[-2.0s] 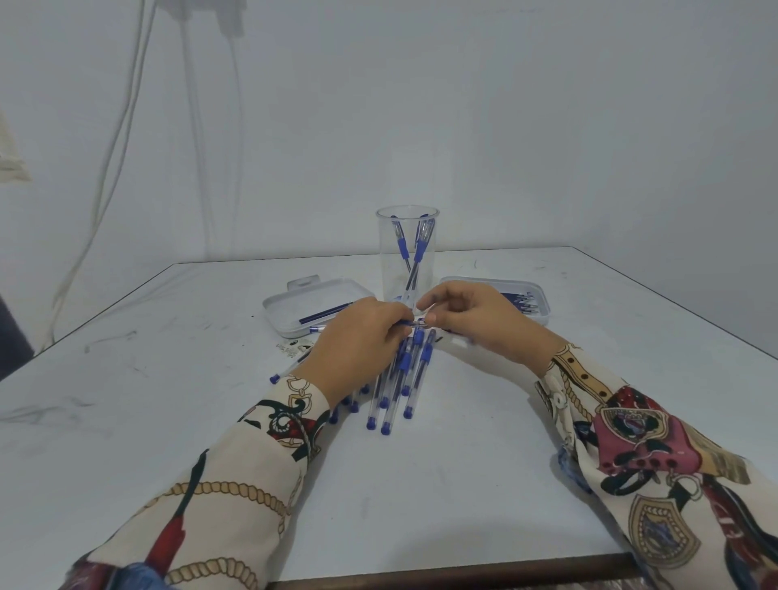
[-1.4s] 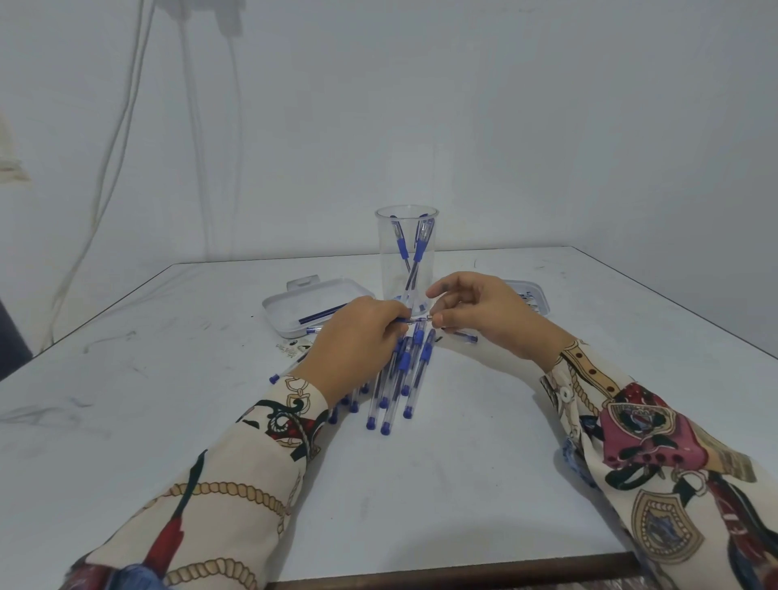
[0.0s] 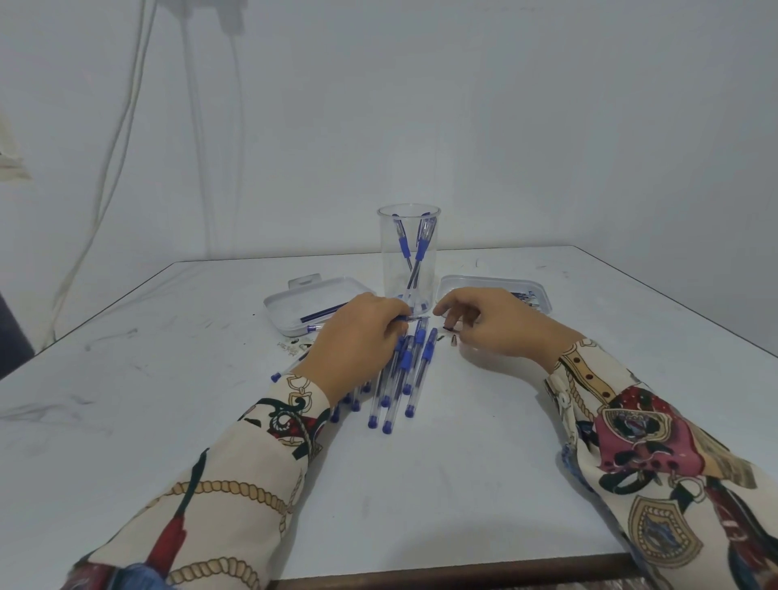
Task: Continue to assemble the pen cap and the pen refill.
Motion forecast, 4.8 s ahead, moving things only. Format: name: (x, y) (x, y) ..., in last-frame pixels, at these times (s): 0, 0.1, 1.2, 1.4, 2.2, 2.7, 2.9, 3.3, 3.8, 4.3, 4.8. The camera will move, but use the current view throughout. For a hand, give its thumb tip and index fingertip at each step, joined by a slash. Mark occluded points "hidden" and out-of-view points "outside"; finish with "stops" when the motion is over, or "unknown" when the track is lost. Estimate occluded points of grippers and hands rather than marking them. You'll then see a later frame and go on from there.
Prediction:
clear pen with blue grip: (359, 322) (360, 321) (341, 309) (331, 305) (279, 283) (273, 280) (275, 281) (290, 287) (335, 305) stops
thin blue ink refill: (417, 317) (420, 314) (434, 306) (440, 304) (345, 278) (324, 302) (329, 304) (329, 304) hidden hidden hidden
left hand: (403, 311)/(411, 305) (400, 311)/(413, 300) (373, 303)/(383, 297) (362, 298)/(373, 294) (305, 277)/(318, 274) (300, 274)/(312, 270) (302, 274)/(315, 269) (319, 279)/(330, 275) (366, 294)/(376, 288) (371, 298)/(382, 291) (372, 298)/(383, 291)
right hand: (456, 333)/(432, 314) (448, 327)/(427, 309) (464, 304)/(456, 304) (468, 305)/(461, 305) (380, 271)/(370, 275) (363, 285)/(351, 283) (370, 286)/(357, 292) (368, 285)/(360, 283) (463, 288)/(454, 290) (496, 302)/(484, 307) (501, 304)/(486, 310)

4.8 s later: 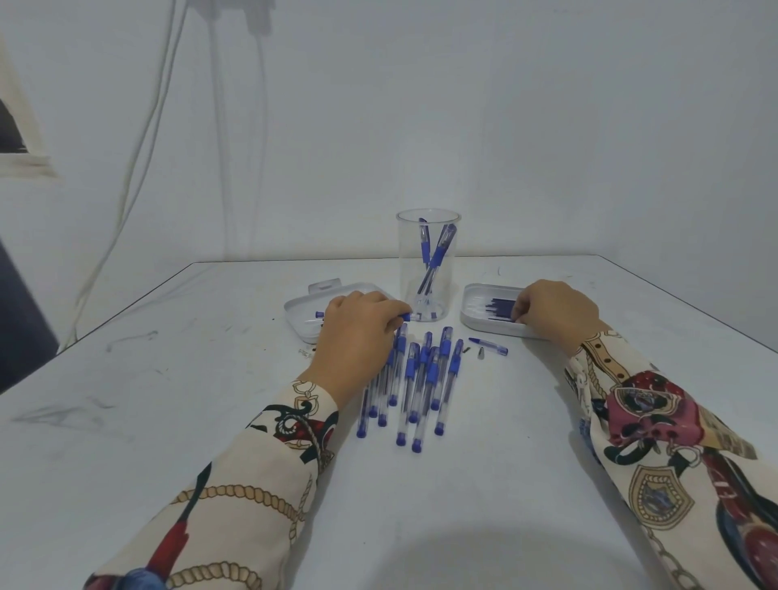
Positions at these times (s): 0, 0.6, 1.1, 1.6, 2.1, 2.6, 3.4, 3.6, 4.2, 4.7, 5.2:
small silver pen tip: (480, 354) (480, 354) (480, 354) (480, 354) (480, 354) (480, 354) (480, 354) (480, 354) (476, 344) (460, 316) (446, 317)
thin blue ink refill: (513, 309) (476, 304) (468, 309) (467, 305) (465, 307) (459, 309) (437, 315) (430, 319) stops
left hand: (398, 307)/(409, 299) (396, 304)/(405, 297) (399, 305)/(405, 298) (393, 304)/(401, 295) (395, 302)/(401, 299) (395, 309)/(403, 303) (406, 310)/(412, 303) stops
right hand: (529, 315)/(513, 322) (479, 301)/(472, 301) (467, 305)/(460, 307) (471, 300)/(464, 301) (470, 304)/(462, 305) (465, 305)/(457, 307) (460, 320)/(458, 313) (442, 323)/(444, 322) (473, 338)/(473, 338) (459, 318)/(459, 313) (447, 321)/(449, 313)

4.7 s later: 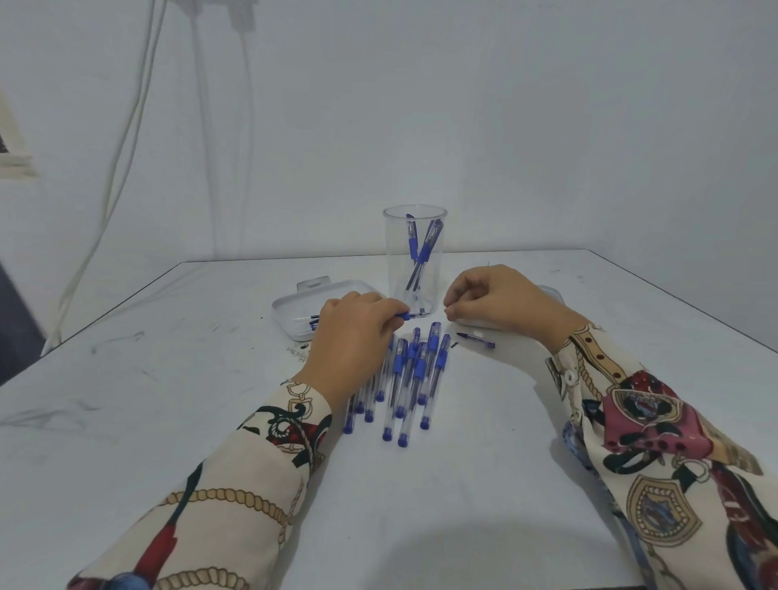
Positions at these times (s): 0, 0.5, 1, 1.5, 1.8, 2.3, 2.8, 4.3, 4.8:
small silver pen tip: (446, 311) (432, 312) (422, 315) (424, 314) (422, 313) (421, 312) (423, 313) (419, 319) (417, 321)
blue and clear pen cap: (477, 341) (477, 341) (477, 341) (477, 341) (477, 341) (477, 341) (477, 341) (433, 320) (427, 322)
right hand: (446, 313)/(445, 308) (434, 316)/(435, 308) (425, 319)/(425, 312) (419, 291)/(424, 327) (422, 314)/(422, 315) (419, 306)/(420, 314) (418, 299)/(420, 317) (436, 322)/(433, 319) (424, 326)/(423, 321)

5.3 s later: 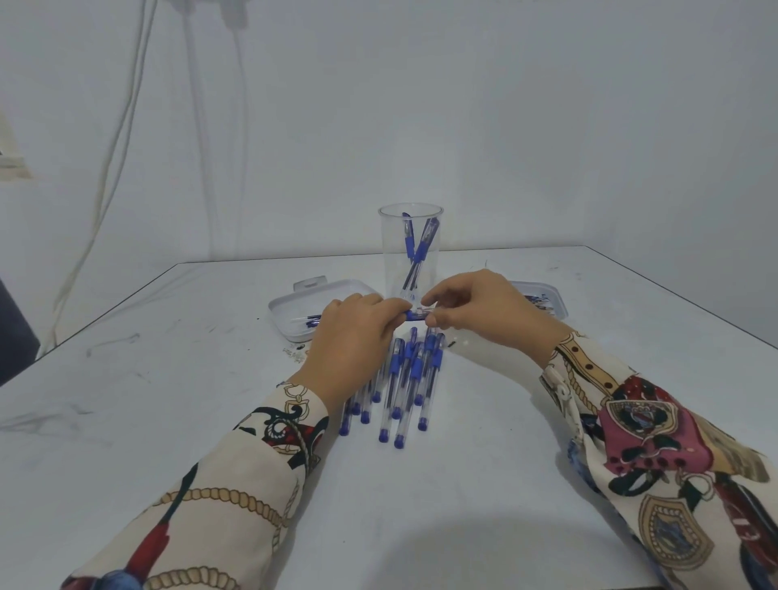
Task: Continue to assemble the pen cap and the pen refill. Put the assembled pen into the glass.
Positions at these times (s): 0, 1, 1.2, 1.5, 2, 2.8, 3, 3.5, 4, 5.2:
clear pen with blue grip: (362, 320) (371, 320) (371, 320) (373, 313) (459, 190) (418, 254) stops
blue and clear pen cap: (422, 315) (433, 316) (432, 316) (428, 305) (506, 182) (429, 229) stops
clear pen with blue grip: (432, 384) (432, 384) (432, 384) (432, 384) (432, 384) (432, 384) (432, 384) (432, 384) (440, 381) (381, 325)
blue and clear pen cap: (439, 347) (439, 347) (439, 347) (439, 347) (439, 347) (439, 347) (439, 347) (439, 347) (445, 348) (433, 315)
left hand: (399, 306)/(407, 295) (426, 311)/(421, 310) (423, 311)/(418, 307) (419, 301)/(413, 294) (390, 271)/(352, 242) (414, 247)/(384, 230) (411, 250)/(383, 237) (402, 298)/(385, 272) (401, 313)/(395, 292) (416, 314)/(418, 304)
right hand: (423, 318)/(420, 304) (433, 329)/(433, 315) (432, 328)/(433, 314) (430, 313)/(432, 298) (520, 180)/(532, 167) (426, 200)/(413, 204) (432, 194)/(420, 195) (441, 326)/(426, 322) (443, 355)/(440, 353) (439, 320)/(437, 315)

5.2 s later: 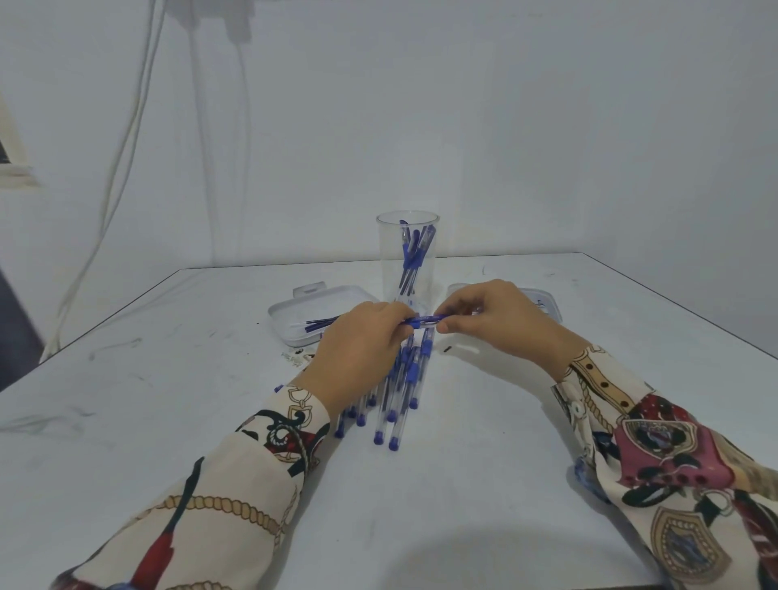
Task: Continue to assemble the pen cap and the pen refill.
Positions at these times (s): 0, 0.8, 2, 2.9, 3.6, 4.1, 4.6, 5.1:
blue and clear pen cap: (428, 320) (435, 329) (456, 344) stops
small silver pen tip: hidden hidden (421, 329) (426, 325) (426, 326) (424, 327) (426, 325) (437, 322)
left hand: (412, 318)/(413, 309) (427, 327)/(421, 332) (405, 324)/(414, 315) (412, 322)/(422, 313) (412, 321)/(420, 314) (412, 320)/(422, 314) (410, 322)/(420, 314) (407, 317)/(415, 310)
right hand: (434, 325)/(431, 320) (428, 336)/(427, 329) (456, 331)/(463, 341) (426, 315)/(429, 337) (422, 333)/(423, 324) (424, 321)/(422, 326) (426, 323)/(421, 323) (437, 324)/(433, 319)

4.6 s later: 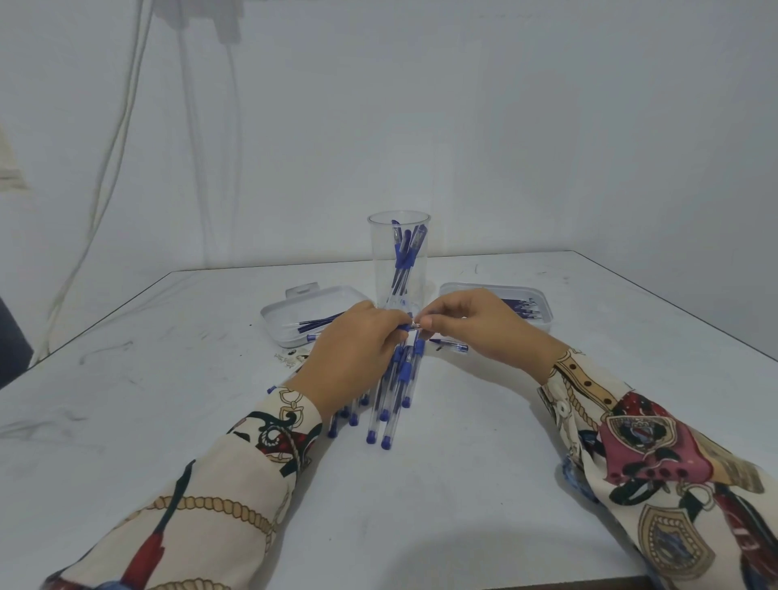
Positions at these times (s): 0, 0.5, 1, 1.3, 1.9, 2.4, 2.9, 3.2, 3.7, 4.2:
clear pen with blue grip: (361, 333) (356, 333) (355, 333) (355, 333) (357, 333) (346, 328) (323, 313) (302, 298) (255, 286) (264, 286)
small silver pen tip: (418, 325) (429, 321) (445, 348) stops
thin blue ink refill: hidden (413, 324) (413, 324) (413, 325) (415, 327) (414, 323) (435, 312) (429, 316) (333, 294) (329, 316)
left hand: (402, 322)/(412, 314) (399, 317)/(407, 309) (398, 318)/(403, 310) (397, 317)/(405, 310) (399, 323)/(409, 313) (393, 318)/(401, 310) (363, 306)/(371, 302) (336, 295)/(348, 294) (289, 279)/(302, 279) (294, 281)/(308, 281)
right hand: (418, 322)/(413, 323) (429, 323)/(425, 319) (449, 347)/(437, 348) (444, 350)/(434, 349) (411, 334)/(404, 310) (430, 320)/(421, 317) (465, 312)/(459, 313) (452, 311)/(449, 313) (372, 277)/(356, 282) (366, 292)/(351, 291)

